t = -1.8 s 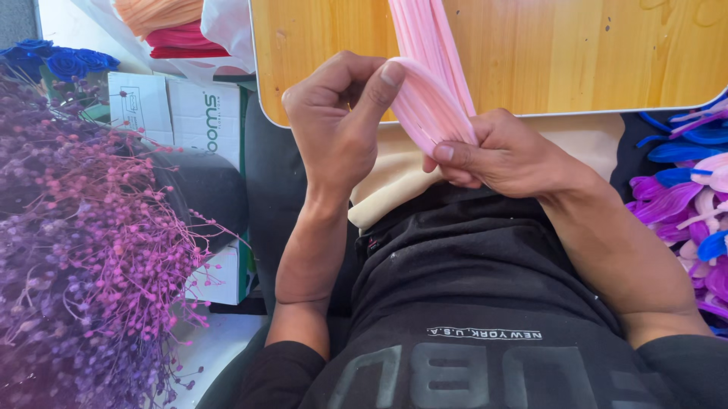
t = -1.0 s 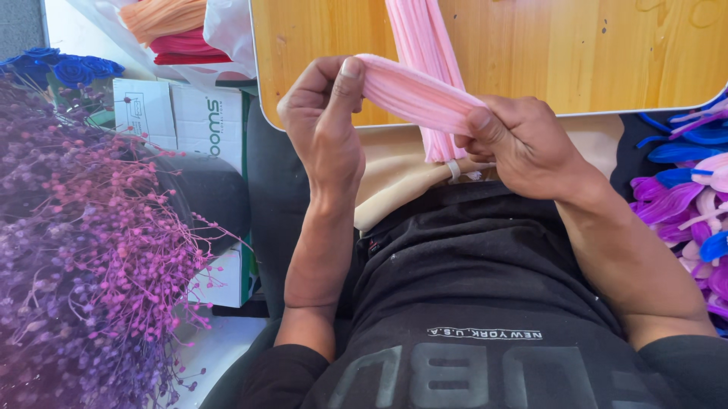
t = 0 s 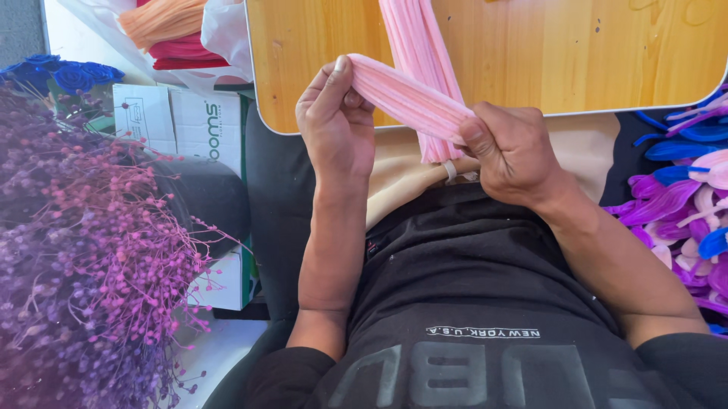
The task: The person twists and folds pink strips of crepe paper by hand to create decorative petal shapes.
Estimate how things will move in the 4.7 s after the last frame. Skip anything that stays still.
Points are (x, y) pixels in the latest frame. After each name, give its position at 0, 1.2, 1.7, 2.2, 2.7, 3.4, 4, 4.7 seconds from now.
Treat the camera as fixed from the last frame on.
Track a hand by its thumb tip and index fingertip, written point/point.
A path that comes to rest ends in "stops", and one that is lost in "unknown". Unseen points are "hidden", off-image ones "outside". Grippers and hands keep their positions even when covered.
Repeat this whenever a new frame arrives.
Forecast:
pink looped petal: (409, 100) (423, 110) (455, 144) (472, 156) (470, 143) (469, 118) (461, 126) (486, 210)
left hand: (344, 62)/(349, 81) (335, 99)/(338, 94) (468, 143)/(473, 129) (462, 165)/(459, 154) (464, 139)/(461, 137) (458, 126)/(460, 120) (451, 123)/(443, 145) (482, 214)/(477, 228)
right hand: (467, 126)/(477, 148) (483, 116)/(499, 146) (480, 131)/(489, 161) (477, 182)/(479, 135) (471, 139)/(480, 131) (486, 143)/(491, 146) (460, 118)/(475, 119) (505, 192)/(484, 193)

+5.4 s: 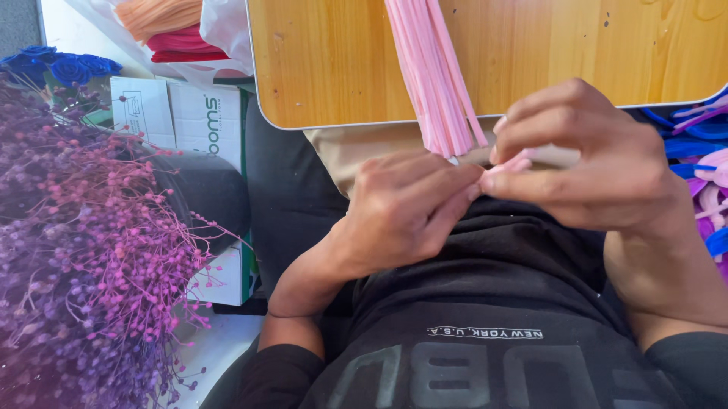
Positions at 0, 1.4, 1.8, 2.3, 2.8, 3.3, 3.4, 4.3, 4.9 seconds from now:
pink looped petal: (487, 178) (461, 171) (471, 153) (480, 167) (475, 167) (480, 154) (473, 151) (464, 129) (467, 135)
left hand: (474, 181)/(480, 178) (475, 175)/(473, 155) (465, 158)/(469, 144) (476, 171)/(477, 159) (483, 170)/(484, 133) (485, 154)/(471, 151) (471, 151)/(463, 149) (446, 128)/(446, 136) (448, 131)/(455, 128)
right hand: (500, 174)/(487, 186) (491, 158)/(476, 158) (539, 160)/(530, 119) (500, 160)/(499, 147) (489, 165)/(490, 147) (480, 154)/(501, 140) (518, 138)/(517, 115) (473, 168)/(479, 167) (477, 152)/(467, 152)

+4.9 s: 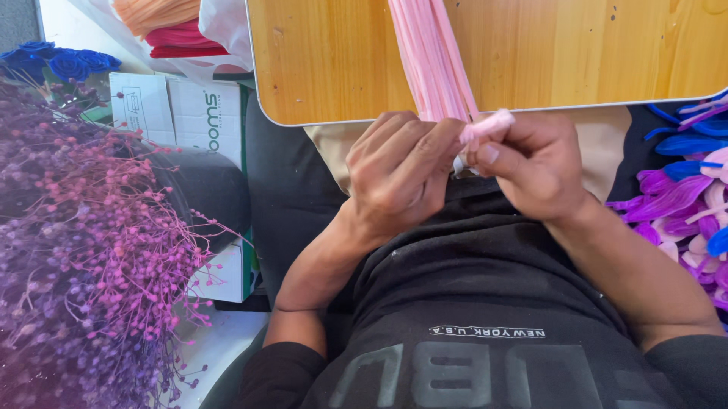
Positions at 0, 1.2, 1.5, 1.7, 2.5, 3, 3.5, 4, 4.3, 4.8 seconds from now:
pink looped petal: (469, 133) (466, 141) (471, 148) (473, 149) (475, 153) (470, 143) (481, 150) (476, 153) (445, 99) (453, 60)
left hand: (449, 129)/(457, 126) (459, 144)/(460, 136) (467, 151)/(473, 161) (470, 153)/(473, 157) (467, 157)/(469, 151) (456, 148)/(459, 145) (460, 143)/(467, 146) (470, 153)/(464, 153) (475, 125)/(472, 86) (475, 121)/(475, 128)
right hand: (479, 150)/(469, 150) (483, 154)/(501, 107) (482, 150)/(492, 131) (482, 148)/(495, 136) (498, 152)/(496, 152) (493, 147)/(503, 119) (505, 135)/(511, 164) (488, 152)/(491, 145) (499, 110)/(506, 108) (469, 145)/(474, 137)

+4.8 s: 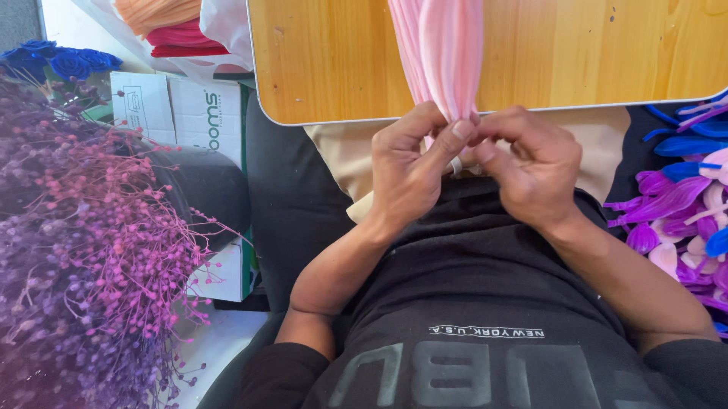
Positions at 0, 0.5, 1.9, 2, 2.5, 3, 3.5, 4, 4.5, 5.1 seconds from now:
pink looped petal: (452, 57) (518, 91) (502, 89) (503, 94) (502, 107) (489, 132) (497, 137) (487, 172) (503, 156) (489, 143)
left hand: (473, 118)/(473, 125) (488, 160)/(483, 173) (458, 146)/(463, 153) (460, 147)/(464, 152) (471, 163)/(464, 175) (481, 123)/(490, 154) (504, 136)/(467, 172) (503, 149)/(521, 165) (515, 147)/(521, 181) (502, 124)/(527, 139)
right hand: (467, 142)/(472, 134) (467, 130)/(434, 115) (481, 114)/(486, 127) (483, 122)/(490, 132) (545, 40)/(524, 81) (503, 92)/(497, 77) (513, 117)/(507, 113) (534, 153)/(505, 131) (536, 141)/(502, 129) (529, 72)/(495, 93)

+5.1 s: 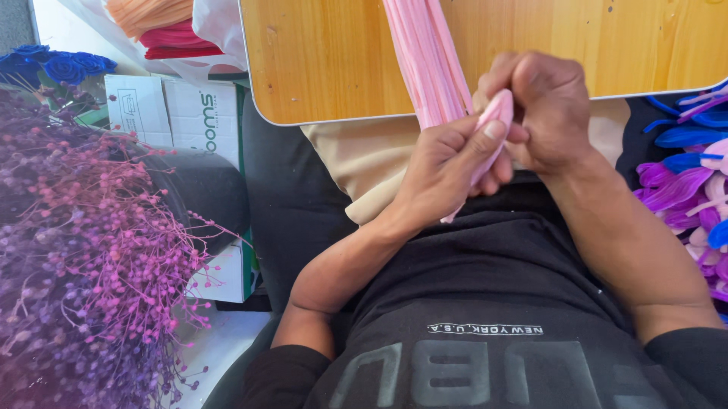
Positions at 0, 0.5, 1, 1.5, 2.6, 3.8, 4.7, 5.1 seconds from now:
pink looped petal: (487, 142) (441, 93) (443, 119) (440, 102) (440, 115) (437, 113) (439, 104) (439, 113)
left hand: (499, 123)/(525, 137) (483, 112)/(488, 90) (442, 90)/(448, 80) (457, 115)/(443, 94) (420, 72)/(426, 70) (431, 80)/(429, 80) (475, 119)/(474, 104) (431, 76)/(426, 78)
right hand: (526, 70)/(492, 92) (456, 130)/(465, 165) (456, 140)/(467, 180) (457, 134)/(459, 175) (470, 160)/(473, 189) (465, 154)/(464, 186) (467, 149)/(462, 176) (468, 153)/(468, 183)

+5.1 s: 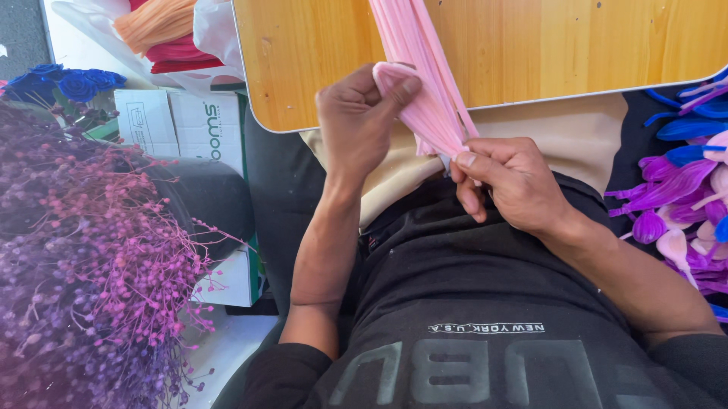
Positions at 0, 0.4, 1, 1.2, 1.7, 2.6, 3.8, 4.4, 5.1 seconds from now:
pink looped petal: (428, 116) (435, 104) (418, 126) (422, 125) (421, 117) (435, 169) (439, 169) (433, 124) (438, 143)
left hand: (418, 80)/(413, 83) (334, 58)/(347, 54) (384, 64)/(396, 62) (388, 69)/(398, 60) (396, 85)/(398, 70) (457, 129)/(457, 118) (460, 126)/(463, 159) (417, 89)/(409, 71) (420, 99)/(418, 103)
right hand: (459, 154)/(460, 184) (473, 150)/(466, 180) (451, 168)/(447, 193) (456, 165)/(447, 191) (453, 159)/(442, 184) (435, 107)/(440, 101) (454, 118)/(445, 117) (437, 123)/(450, 77) (434, 117)/(439, 106)

